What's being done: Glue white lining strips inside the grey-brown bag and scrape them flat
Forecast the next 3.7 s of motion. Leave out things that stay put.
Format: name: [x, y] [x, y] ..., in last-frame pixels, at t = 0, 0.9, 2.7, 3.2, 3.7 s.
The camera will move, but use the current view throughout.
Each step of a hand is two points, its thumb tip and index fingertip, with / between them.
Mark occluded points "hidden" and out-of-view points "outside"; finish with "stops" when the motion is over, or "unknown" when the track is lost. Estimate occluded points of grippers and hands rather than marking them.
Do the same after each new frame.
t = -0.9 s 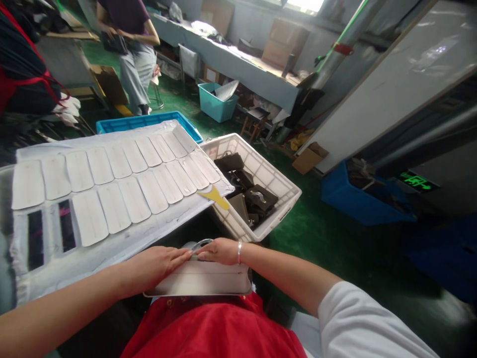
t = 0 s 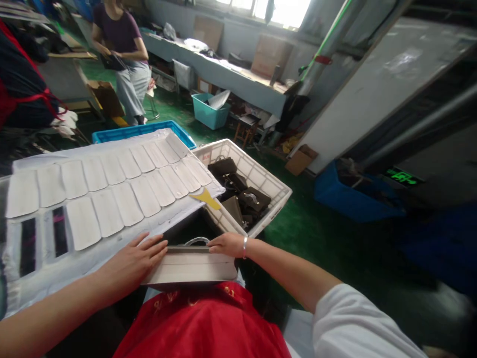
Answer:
grey-brown bag with white lining: [191, 268] [197, 260] hidden hidden [195, 267]
left hand: [155, 264]/[172, 256] [218, 277]/[210, 275] unknown

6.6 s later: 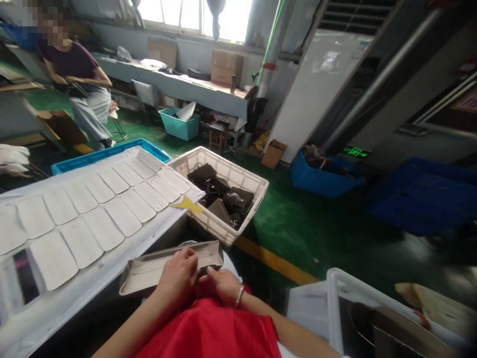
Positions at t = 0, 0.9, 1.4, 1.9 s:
left hand: [196, 268]/[195, 271] [180, 268]/[178, 275] [172, 268]/[170, 266] [161, 270]/[160, 274]
right hand: [208, 266]/[200, 282] [195, 266]/[185, 283] [180, 263]/[176, 285] [176, 269]/[164, 290]

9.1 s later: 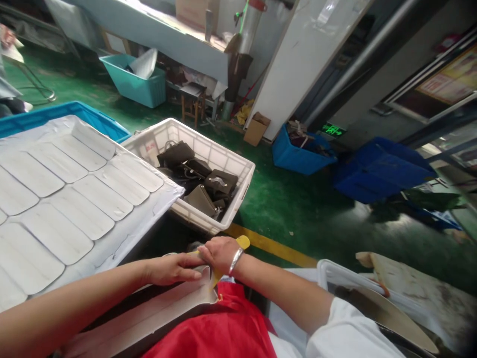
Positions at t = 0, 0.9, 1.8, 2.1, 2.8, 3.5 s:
grey-brown bag with white lining: [142, 320] [141, 315] [145, 328] [142, 331] [153, 322] [147, 325]
yellow plastic scraper: [222, 255] [213, 252] [210, 261] [205, 258] [215, 255] [127, 285]
left hand: [200, 277]/[215, 263] [191, 265]/[202, 265] [193, 281]/[203, 280] [186, 285]/[193, 286] [182, 307]/[181, 274] outside/[79, 317]
right hand: [199, 249]/[209, 254] [189, 260]/[199, 260] [184, 276]/[193, 272] [174, 278]/[183, 273] [188, 255]/[198, 253] [72, 317]/[101, 297]

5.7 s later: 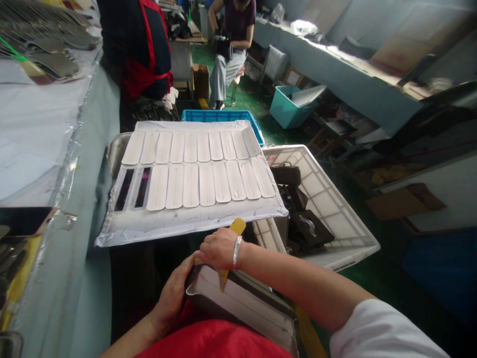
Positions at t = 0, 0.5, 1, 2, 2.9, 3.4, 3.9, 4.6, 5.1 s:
grey-brown bag with white lining: [240, 301] [238, 296] [240, 306] [234, 309] [241, 308] [239, 304] [242, 308] [234, 296] [236, 308]
yellow plastic scraper: [226, 249] [234, 264] [241, 275] outside outside outside outside [278, 340] outside
left hand: [193, 261]/[203, 255] [205, 253]/[211, 248] [205, 263]/[215, 252] outside/[291, 309] [271, 336]/[309, 312] [268, 332]/[304, 314] outside/[304, 317] [266, 339]/[299, 300] outside/[287, 309]
right hand: [195, 257]/[207, 255] [205, 254]/[215, 257] [214, 259]/[225, 264] outside outside [292, 355]/[290, 357] [294, 357]/[286, 356] [283, 332]/[279, 332] outside

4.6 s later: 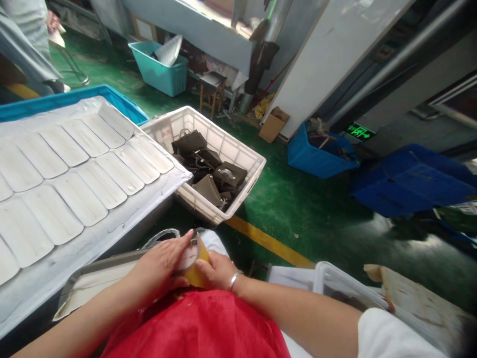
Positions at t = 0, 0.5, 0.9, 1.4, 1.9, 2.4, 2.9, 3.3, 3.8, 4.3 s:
grey-brown bag with white lining: [127, 278] [136, 285] [136, 284] [137, 281] [134, 282] [110, 315] [129, 298] [139, 289] [142, 277] [141, 272]
yellow plastic scraper: [198, 268] [240, 263] [222, 234] [211, 210] [190, 214] [157, 281] [97, 356] outside [60, 357] outside
left hand: [186, 278]/[194, 233] [194, 281]/[193, 245] [198, 276]/[197, 243] [198, 277]/[197, 249] [200, 279]/[198, 248] [6, 335]/[34, 300] [4, 305]/[89, 266] outside/[80, 270] [1, 310]/[83, 263] [13, 298]/[86, 259]
right hand: [196, 261]/[201, 263] [233, 256]/[229, 246] [214, 233]/[210, 228] [200, 211]/[197, 209] [182, 217]/[181, 219] [142, 261]/[135, 279] outside/[90, 351] outside [52, 352]/outside outside

